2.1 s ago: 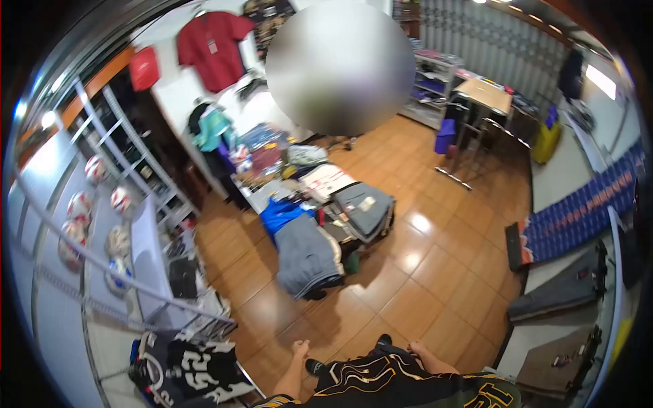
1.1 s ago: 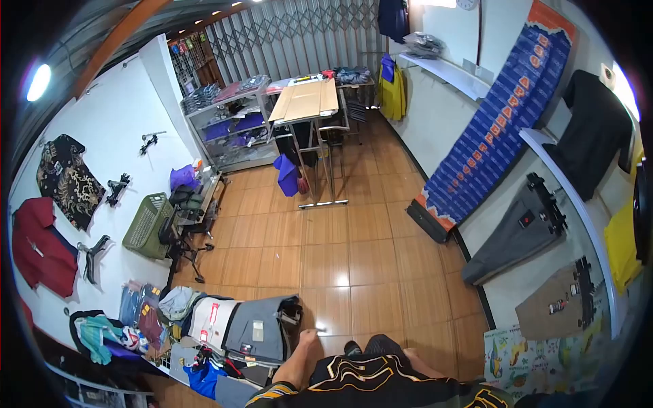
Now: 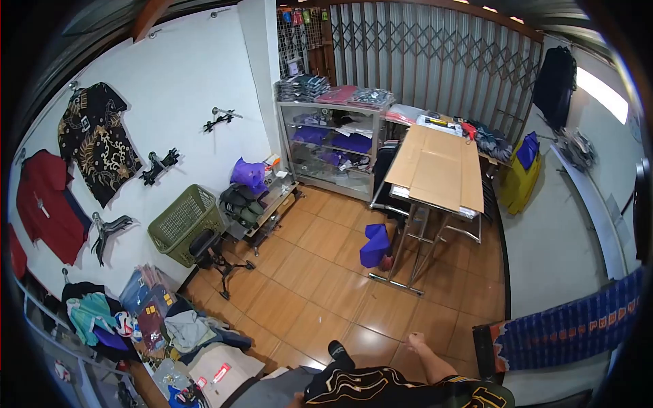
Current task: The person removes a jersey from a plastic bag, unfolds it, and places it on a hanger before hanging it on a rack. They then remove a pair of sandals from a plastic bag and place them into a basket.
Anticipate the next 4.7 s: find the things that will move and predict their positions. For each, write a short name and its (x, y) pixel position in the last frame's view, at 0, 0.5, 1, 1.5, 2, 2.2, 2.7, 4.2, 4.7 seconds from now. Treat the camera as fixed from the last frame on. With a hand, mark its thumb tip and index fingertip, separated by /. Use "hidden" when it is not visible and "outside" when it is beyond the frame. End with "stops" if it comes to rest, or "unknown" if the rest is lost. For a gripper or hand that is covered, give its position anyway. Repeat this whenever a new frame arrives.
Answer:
yellow and black number 26 jersey: hidden hidden (438, 113) (438, 113) (438, 113) (438, 113) (443, 111) (445, 86) (437, 104)
clear plastic bag: hidden hidden (438, 113) (438, 113) (438, 113) (438, 113) (442, 112) (446, 86) (439, 105)
left hand: (305, 380)/(308, 386) (290, 285)/(294, 288) (284, 268)/(285, 269) (306, 192)/(306, 193) (375, 135)/(377, 135) (400, 116)/(403, 117) (426, 112)/(426, 112) (449, 73)/(450, 74) (435, 89)/(442, 93)
right hand: (407, 336)/(405, 338) (368, 324)/(368, 328) (350, 227)/(350, 230) (362, 164)/(362, 166) (401, 134)/(403, 135) (418, 127)/(421, 127) (430, 128)/(435, 128) (430, 126)/(434, 126) (425, 127)/(427, 132)

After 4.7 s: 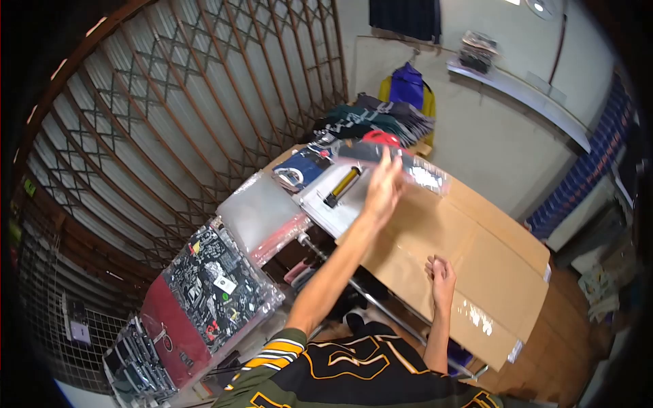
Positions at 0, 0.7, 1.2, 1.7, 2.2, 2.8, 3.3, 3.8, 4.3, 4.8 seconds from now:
yellow and black number 26 jersey: (400, 184) (428, 254) (473, 286) (502, 292) (509, 297) (507, 295) (508, 296) (512, 297) stops
clear plastic bag: (400, 181) (428, 256) (473, 288) (502, 294) (508, 299) (506, 298) (508, 298) (511, 299) stops
left hand: (399, 160)/(386, 149) (406, 332)/(399, 315) (455, 336)/(451, 324) (483, 346)/(476, 331) (522, 339)/(524, 327) (527, 322)/(529, 315) (533, 317)/(532, 315) (524, 328)/(526, 322) (526, 319)/(528, 312) (508, 336)/(509, 330)
right hand: (437, 260)/(434, 256) (467, 300)/(460, 299) (514, 316)/(509, 317) (524, 320)/(519, 319) (529, 315)/(523, 314) (525, 316)/(523, 318) (530, 316)/(526, 317) (524, 321)/(526, 318) (518, 326)/(525, 316) (519, 329)/(529, 315)

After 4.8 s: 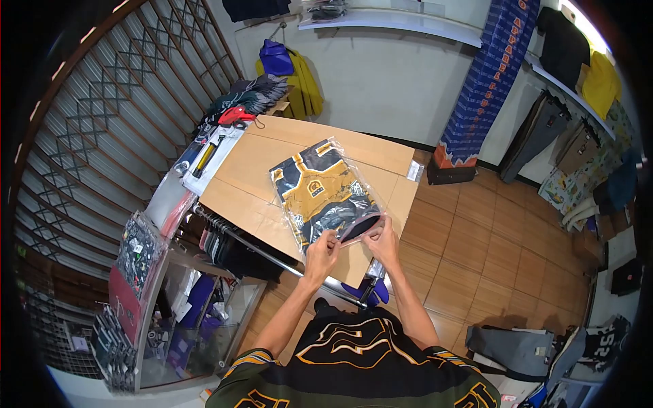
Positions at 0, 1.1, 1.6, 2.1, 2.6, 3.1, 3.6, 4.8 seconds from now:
yellow and black number 26 jersey: (323, 196) (318, 192) (326, 193) (336, 188) (337, 190) (334, 191) (330, 189) (361, 179)
clear plastic bag: (325, 198) (319, 194) (328, 195) (335, 189) (338, 191) (330, 190) (301, 172) (125, 243)
left hand: (339, 243)/(335, 236) (285, 213)/(279, 204) (309, 213)/(301, 202) (289, 175)/(280, 168) (287, 163)/(286, 165) (280, 150)/(277, 152) (250, 116)/(248, 119) (108, 215)/(105, 213)
right hand: (364, 236)/(380, 218) (367, 235)/(377, 222) (382, 207)/(391, 203) (358, 216)/(372, 197) (361, 221)/(368, 205) (370, 224)/(376, 211) (372, 224)/(377, 211) (219, 215)/(227, 196)

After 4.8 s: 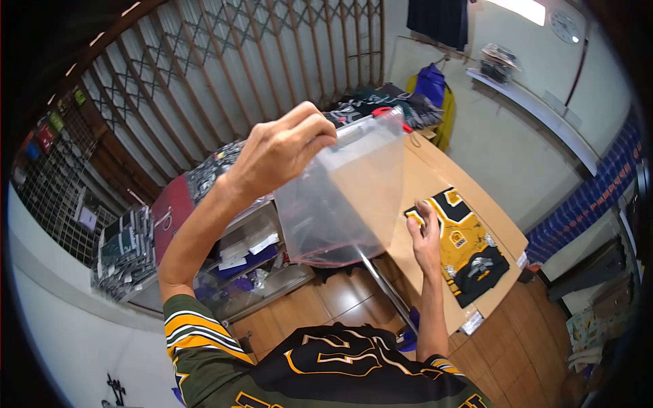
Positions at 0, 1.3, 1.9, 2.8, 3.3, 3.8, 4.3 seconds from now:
clear plastic bag: (342, 192) (291, 136) (279, 140) (276, 151) (276, 146) (280, 154) (280, 154)
left hand: (330, 139)/(326, 133) (244, 103)/(241, 103) (244, 114)/(241, 115) (279, 180)/(276, 168) (285, 170)/(283, 159) (288, 234)/(290, 224) (296, 306)/(290, 291)
right hand: (408, 219)/(418, 204) (318, 82)/(318, 85) (286, 112)/(293, 105) (285, 159)/(292, 147) (288, 164)/(298, 152) (316, 240)/(318, 238) (346, 297)/(350, 293)

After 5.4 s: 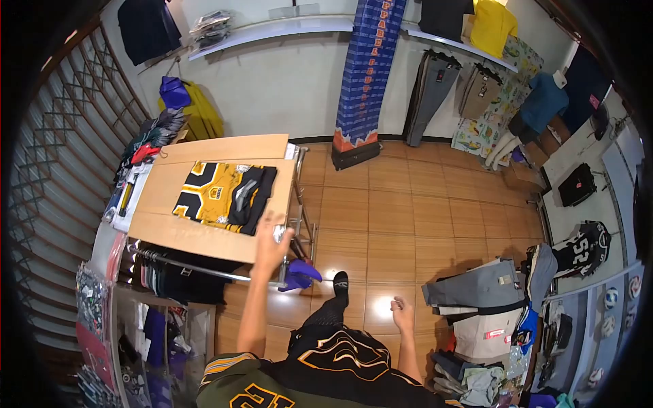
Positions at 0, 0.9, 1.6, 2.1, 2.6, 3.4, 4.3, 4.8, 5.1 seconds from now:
yellow and black number 26 jersey: (223, 196) (221, 207) (221, 208) (224, 208) (226, 214) (226, 199) (242, 203) (243, 201) (233, 196)
left hand: (290, 232)/(281, 216) (266, 180)/(245, 180) (256, 174)/(248, 178) (255, 175)/(245, 179) (266, 171)/(253, 176) (220, 219)/(204, 216) (198, 206)/(191, 208) (205, 208)/(200, 209) (244, 196)/(238, 200)
right hand: (392, 302)/(395, 298) (370, 192)/(370, 190) (303, 126)/(299, 126) (235, 145)/(232, 145) (195, 194)/(191, 194) (235, 148)/(238, 144) (208, 162)/(201, 159) (217, 160)/(214, 158) (258, 142)/(255, 140)

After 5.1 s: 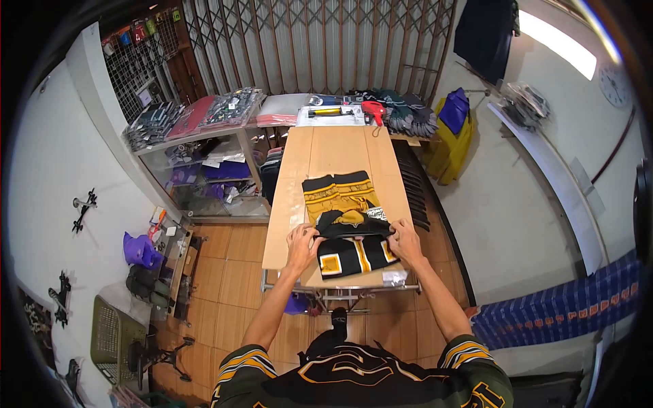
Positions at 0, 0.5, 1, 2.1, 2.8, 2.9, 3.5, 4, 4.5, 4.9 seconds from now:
yellow and black number 26 jersey: (348, 224) (370, 302) outside (385, 400) (343, 220) stops
left hand: (322, 240)/(317, 235) (335, 352)/(329, 351) outside (171, 295)/(163, 296) (255, 142)/(248, 146) (269, 156)/(264, 152) unknown
right hand: (391, 237)/(393, 232) (448, 349)/(456, 351) (539, 371)/(552, 368) (542, 269)/(543, 266) (435, 149)/(436, 149) (420, 160)/(424, 155) unknown

